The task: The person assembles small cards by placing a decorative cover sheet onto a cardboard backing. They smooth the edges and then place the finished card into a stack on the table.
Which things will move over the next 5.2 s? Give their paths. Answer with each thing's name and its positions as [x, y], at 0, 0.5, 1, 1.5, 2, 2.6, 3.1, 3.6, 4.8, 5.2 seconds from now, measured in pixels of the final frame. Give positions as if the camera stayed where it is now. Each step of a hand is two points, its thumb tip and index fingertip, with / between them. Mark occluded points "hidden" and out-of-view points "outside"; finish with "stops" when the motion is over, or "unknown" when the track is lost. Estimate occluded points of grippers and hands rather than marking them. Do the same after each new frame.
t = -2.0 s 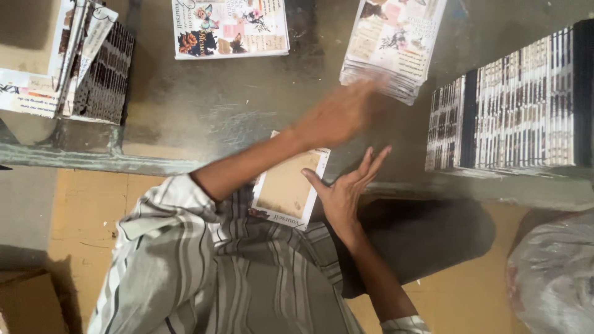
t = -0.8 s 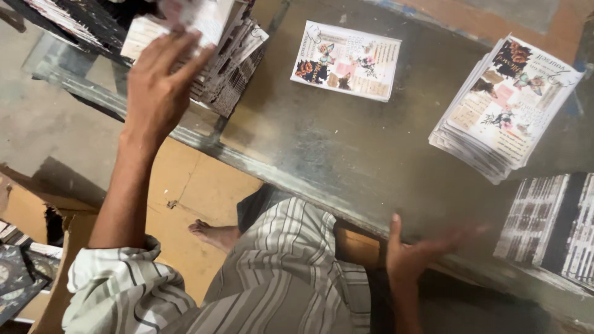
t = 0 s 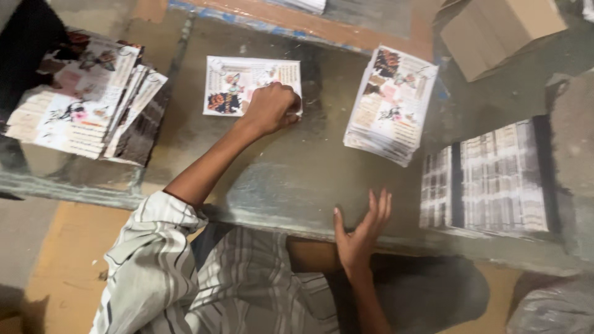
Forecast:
butterfly-print card with cardboard backing: [252, 87] [254, 73] [311, 163] [295, 213] [299, 202] [302, 198] [306, 198] [302, 197] [307, 208] [311, 193]
left hand: [293, 117]/[293, 110] [275, 70]/[275, 71] [259, 101]/[268, 103] [266, 202]/[303, 195] [274, 185]/[298, 164] [271, 190]/[295, 176] [318, 214]/[318, 168] [267, 183]/[244, 147] [284, 199]/[314, 190] [292, 175]/[317, 159]
right hand: [337, 211]/[372, 191] [342, 208]/[375, 187] [324, 205]/[328, 179] [327, 221]/[331, 201] [326, 196]/[323, 175] [300, 204]/[314, 172] [320, 209]/[355, 177] [312, 211]/[334, 178] [337, 209]/[341, 195] [338, 185]/[338, 170]

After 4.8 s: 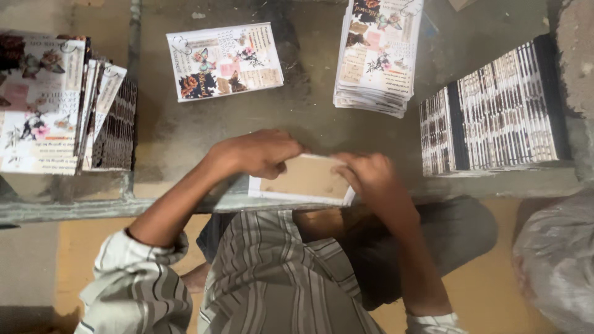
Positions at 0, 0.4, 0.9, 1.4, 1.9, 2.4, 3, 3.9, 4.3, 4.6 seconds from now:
butterfly-print card with cardboard backing: [304, 177] [306, 158] [308, 156] [303, 153] [307, 156] [307, 158] [322, 174] [320, 170] [302, 180] [303, 178]
left hand: [279, 174]/[308, 157] [282, 147]/[305, 124] [278, 150]/[302, 135] [283, 149]/[291, 136] [282, 157]/[257, 120] [296, 140]/[277, 151] [301, 120]/[312, 125] [302, 125]/[311, 130] [298, 132]/[298, 129] [296, 151]/[307, 123]
right hand: [336, 173]/[337, 157] [332, 147]/[330, 132] [330, 149]/[327, 137] [317, 165]/[350, 132] [316, 171]/[355, 142] [314, 177]/[373, 152] [353, 143]/[344, 139] [352, 137]/[346, 133] [334, 145]/[338, 138] [331, 148]/[337, 149]

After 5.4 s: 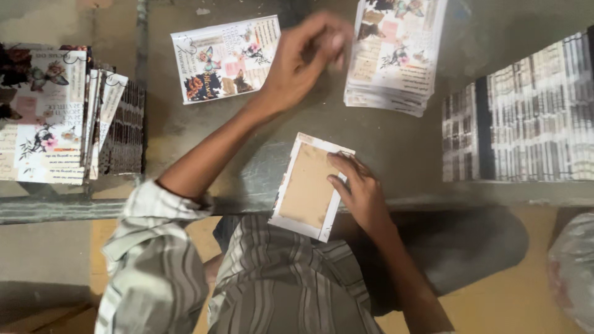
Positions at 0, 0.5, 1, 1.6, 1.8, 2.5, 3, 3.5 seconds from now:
butterfly-print card with cardboard backing: [311, 186] [314, 193] [313, 194] [309, 174] [348, 130] [313, 180] [326, 149] [318, 138]
left hand: [330, 53]/[337, 52] [359, 137]/[385, 107] [379, 162]/[413, 145] [311, 119]/[306, 132] [297, 163]/[304, 161] [287, 134]/[300, 152] [298, 120]/[309, 135] [295, 115]/[304, 131]
right hand: [331, 179]/[334, 160] [332, 179]/[349, 164] [330, 181]/[399, 159] [338, 193]/[410, 163] [377, 165]/[412, 147] [361, 146]/[351, 147] [362, 125]/[354, 126] [352, 107]/[341, 113]

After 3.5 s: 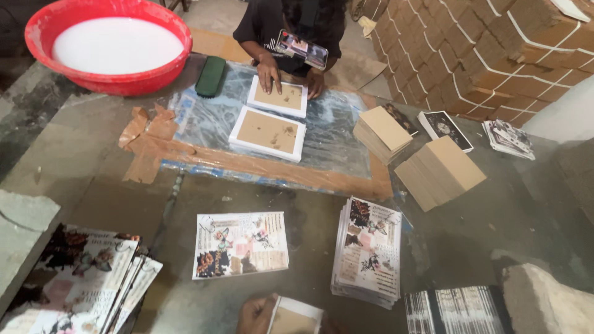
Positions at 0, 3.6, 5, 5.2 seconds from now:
butterfly-print card with cardboard backing: [294, 322] outside outside outside
left hand: [276, 294]/[282, 310] [299, 313]/[298, 288] outside outside
right hand: [329, 297]/[318, 298] outside outside [295, 330]/[322, 324]

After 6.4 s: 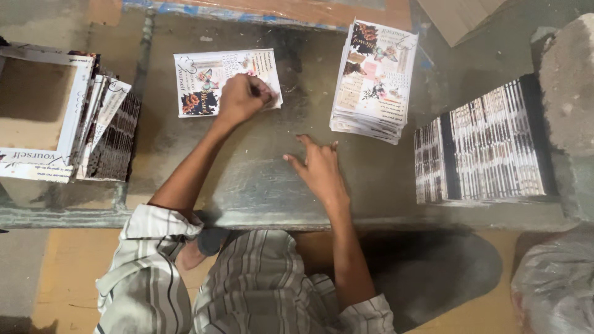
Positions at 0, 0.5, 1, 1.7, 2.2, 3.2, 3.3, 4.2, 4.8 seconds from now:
butterfly-print card with cardboard backing: [227, 83] [235, 91] [224, 86] [229, 167] [262, 236] [285, 176] [285, 177] [299, 187] [289, 186]
left hand: [267, 97]/[269, 96] [268, 93]/[264, 95] [266, 88]/[262, 90] [160, 96]/[171, 97] [258, 214]/[278, 169] [268, 187]/[281, 164] [269, 190]/[280, 167] [248, 182]/[244, 170] [265, 186]/[258, 193]
right hand: [286, 158]/[298, 138] [272, 147]/[284, 117] [269, 135]/[278, 107] [295, 184]/[288, 148] [308, 210]/[305, 196] [318, 182]/[311, 173] [314, 183]/[310, 175] [318, 198]/[341, 164] [294, 209]/[346, 157]

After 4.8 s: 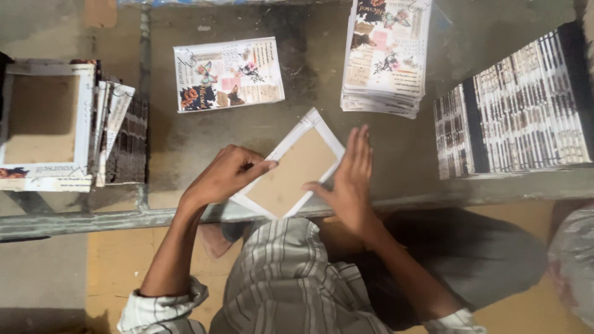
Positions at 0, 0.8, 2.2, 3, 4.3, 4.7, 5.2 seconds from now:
butterfly-print card with cardboard backing: [291, 168] [309, 176] [300, 164] [319, 163] [317, 176] [316, 179] [316, 182]
left hand: [271, 167]/[265, 173] [288, 167]/[309, 145] [262, 153]/[272, 127] [293, 125]/[307, 136] [301, 132]/[305, 129] [305, 159]/[316, 125] [305, 162]/[316, 141]
right hand: [303, 188]/[355, 131] [336, 168]/[337, 150] [305, 193]/[342, 135] [348, 149]/[339, 146] [344, 146]/[340, 136] [336, 151]/[340, 140] [320, 169]/[324, 136]

